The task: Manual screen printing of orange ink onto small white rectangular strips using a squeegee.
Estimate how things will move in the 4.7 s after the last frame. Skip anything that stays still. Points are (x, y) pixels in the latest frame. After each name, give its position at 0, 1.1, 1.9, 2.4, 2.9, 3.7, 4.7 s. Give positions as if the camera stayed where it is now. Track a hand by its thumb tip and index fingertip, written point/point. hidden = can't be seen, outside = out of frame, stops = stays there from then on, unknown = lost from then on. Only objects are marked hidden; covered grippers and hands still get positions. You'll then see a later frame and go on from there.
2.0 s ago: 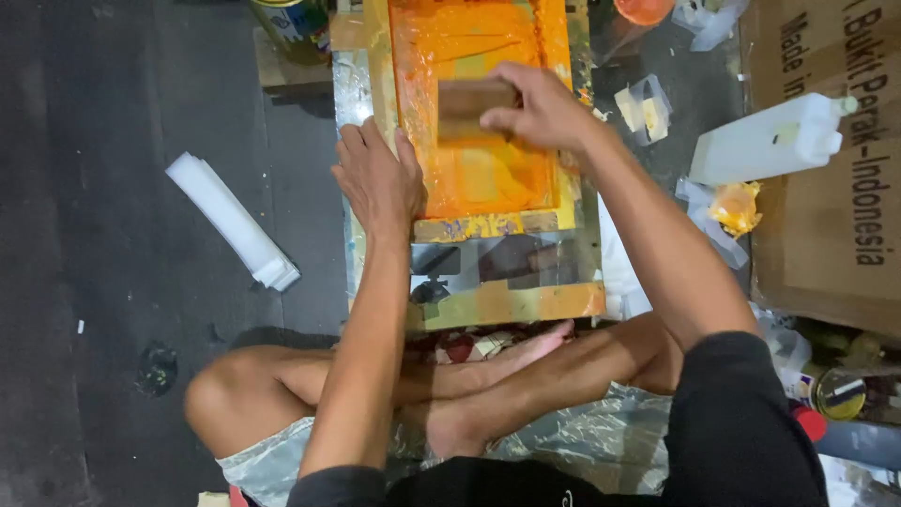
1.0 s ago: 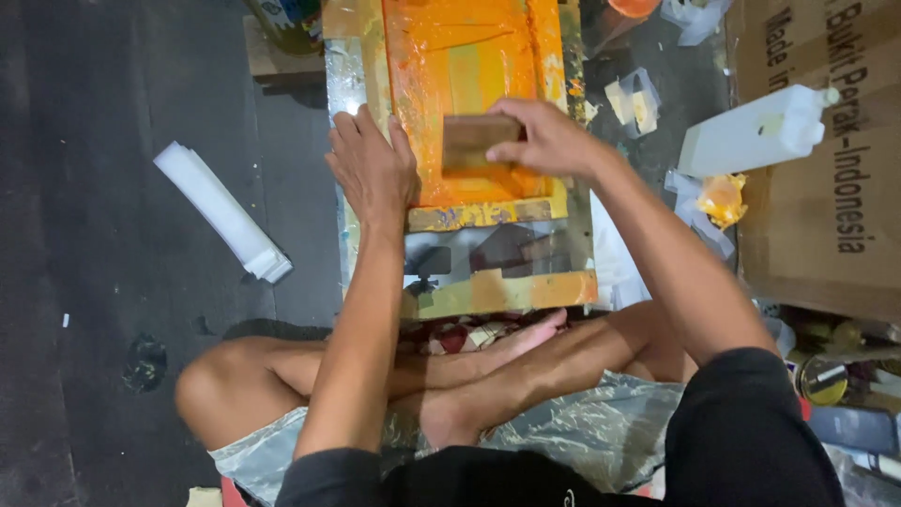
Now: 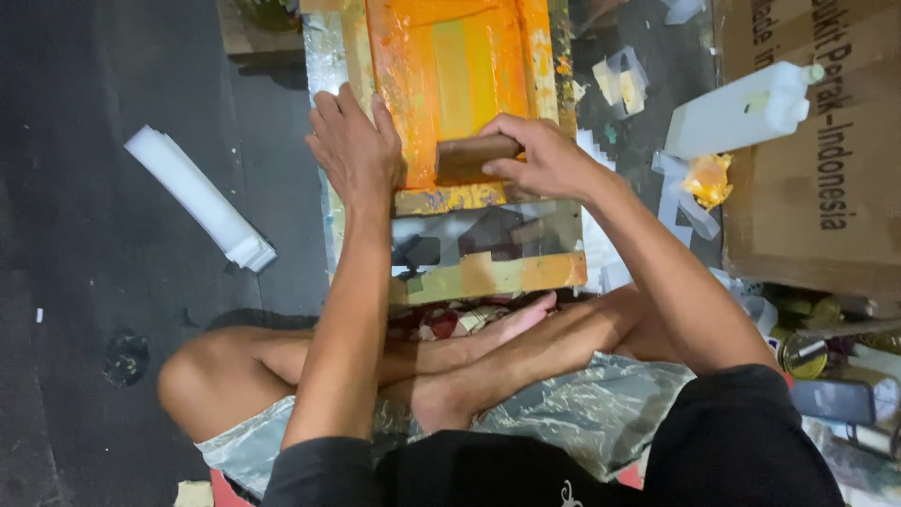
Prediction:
wooden squeegee: (476, 156) (473, 164) (468, 146) (457, 86) (455, 86) (450, 40) (453, 76)
right hand: (491, 170)/(481, 150) (487, 178)/(474, 156) (497, 156)/(478, 137) (475, 98)/(461, 73) (471, 94)/(460, 78) (473, 55)/(462, 25) (474, 87)/(460, 62)

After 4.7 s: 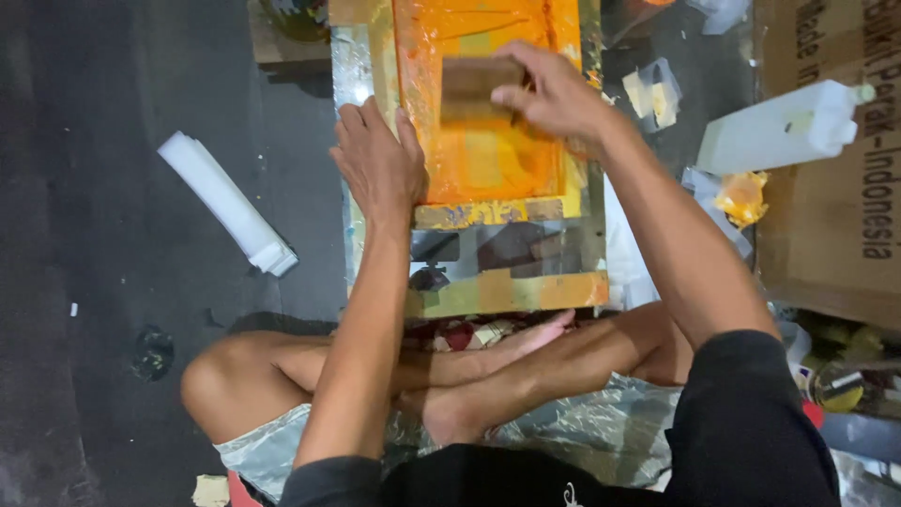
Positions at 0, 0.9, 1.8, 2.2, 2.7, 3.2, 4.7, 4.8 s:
wooden squeegee: (481, 86) (498, 178) (486, 187) (494, 225) (588, 165) (569, 148) stops
wooden printing screen with orange ink: (479, 89) (480, 100) (484, 104) (483, 113) (496, 119) (523, 151) (528, 97) (530, 104)
left hand: (401, 114)/(378, 105) (404, 124)/(377, 111) (406, 118)/(381, 100) (408, 174)/(381, 154) (429, 210)/(388, 183) (582, 241)/(576, 201) (439, 116)/(372, 82) (444, 126)/(376, 86)
right hand: (503, 97)/(490, 70) (519, 193)/(508, 167) (519, 208)/(496, 178) (527, 233)/(502, 218) (590, 204)/(624, 180) (726, 250)/(729, 225) (488, 244)/(490, 237) (495, 260)/(496, 252)

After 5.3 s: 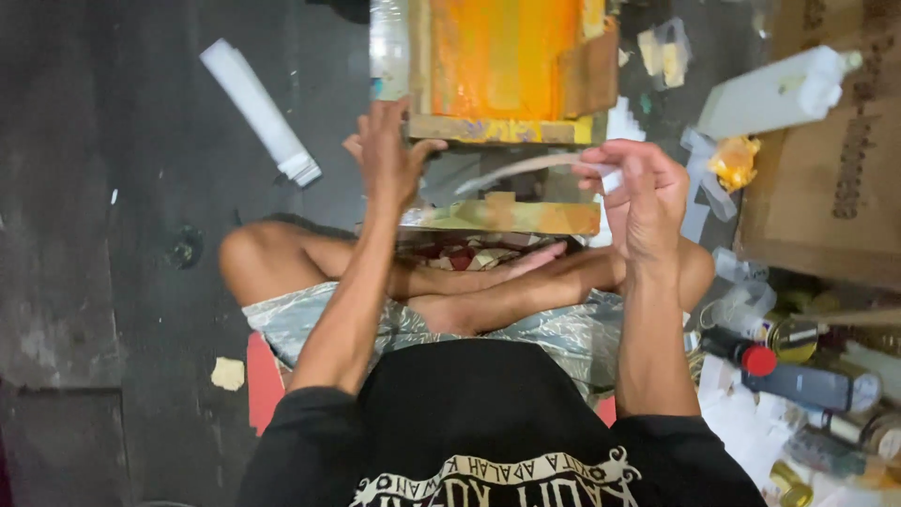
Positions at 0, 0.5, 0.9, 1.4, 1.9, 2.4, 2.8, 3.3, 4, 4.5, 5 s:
wooden printing screen with orange ink: (504, 31) (464, 36) stops
translucent white strip: (535, 166) (215, 77) (225, 115) (243, 118) hidden hidden hidden hidden hidden hidden hidden
left hand: (445, 145)/(414, 96) (249, 149)/(250, 139) (241, 145)/(241, 143) (259, 137)/(251, 136) (331, 166)/(332, 148) (548, 234)/(556, 225) (485, 265)/(490, 260) (472, 270)/(468, 262) (475, 252)/(473, 247) (446, 252)/(440, 225) (445, 248)/(443, 241)
right hand: (631, 161)/(612, 148) (233, 64)/(207, 11) (267, 144)/(266, 101) (277, 151)/(282, 136) (438, 182)/(431, 166) (590, 245)/(582, 230) (521, 264)/(513, 256) (497, 275)/(507, 267) (518, 234)/(531, 246) (525, 226)/(539, 233) (519, 222)/(530, 231)

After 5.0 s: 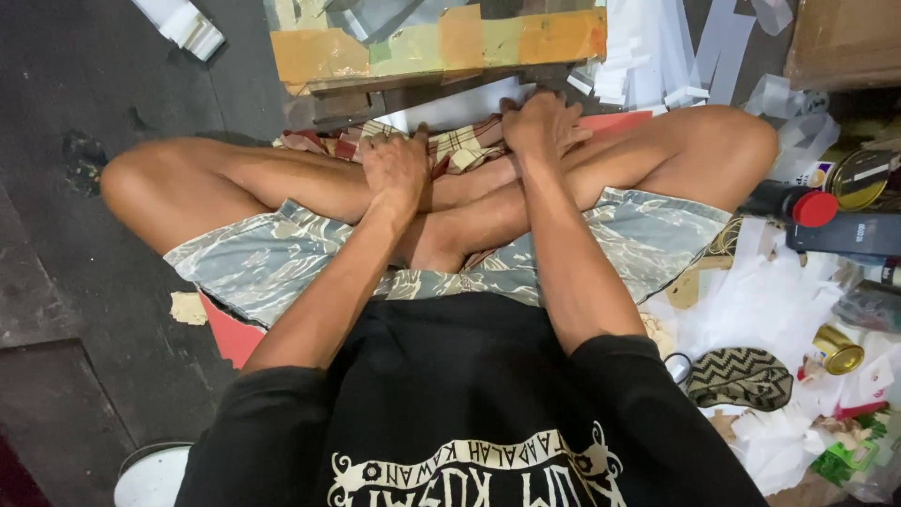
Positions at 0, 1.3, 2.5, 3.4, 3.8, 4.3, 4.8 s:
stack of white strips: (453, 107) (516, 97) (565, 96) (516, 71) (492, 53) (458, 34) (452, 32)
left hand: (417, 148)/(415, 139) (503, 153)/(484, 61) (529, 135)/(522, 61) (450, 104)/(439, 24) (393, 71)/outside (363, 50)/outside (349, 51)/outside
right hand: (505, 102)/(520, 113) (568, 102)/(560, 110) (600, 83)/(627, 44) (577, 77)/(607, 52) (573, 79)/(591, 45) (556, 54)/(539, 34) (539, 27)/outside

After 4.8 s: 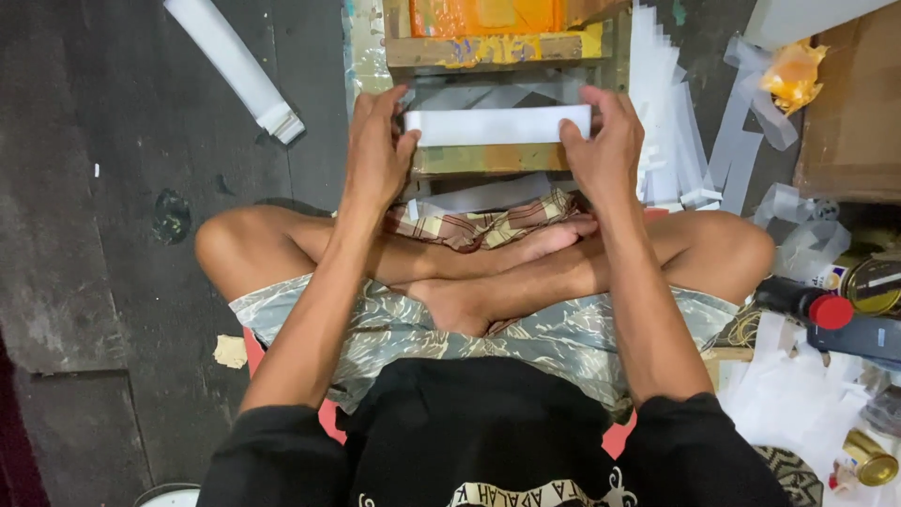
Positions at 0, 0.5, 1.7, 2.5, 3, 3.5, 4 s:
left hand: (411, 134)/(403, 89) (420, 149)/(430, 92) (446, 216)/(455, 200) (474, 231)/(468, 204) (480, 231)/(470, 201) (475, 169)/(470, 163) (448, 138)/(447, 107)
right hand: (569, 125)/(582, 95) (562, 146)/(560, 103) (522, 202)/(512, 189) (489, 224)/(488, 213) (497, 225)/(497, 211) (537, 170)/(519, 153) (535, 141)/(537, 116)

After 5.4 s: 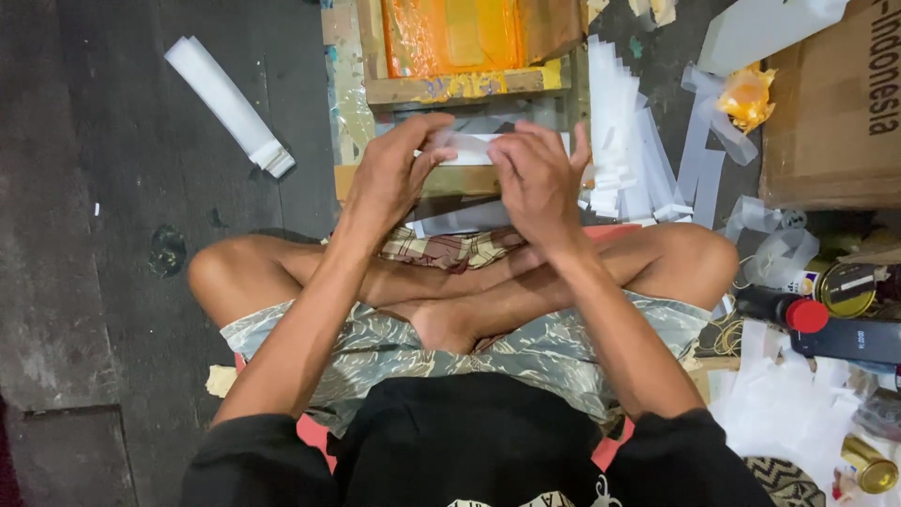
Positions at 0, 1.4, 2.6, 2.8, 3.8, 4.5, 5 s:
wooden printing screen with orange ink: (462, 35) outside outside outside outside (463, 7) (463, 18)
translucent white strip: (472, 142) (458, 24) (465, 8) (464, 4) (463, 20) hidden hidden
left hand: (452, 147)/(453, 121) outside outside outside outside (400, 105)/(365, 68) (443, 173)/(437, 125)
right hand: (488, 150)/(486, 149) (484, 103)/(484, 89) (480, 121)/(474, 84) (480, 130)/(475, 90) (510, 145)/(496, 104) (530, 172)/(523, 132) (529, 172)/(530, 140)

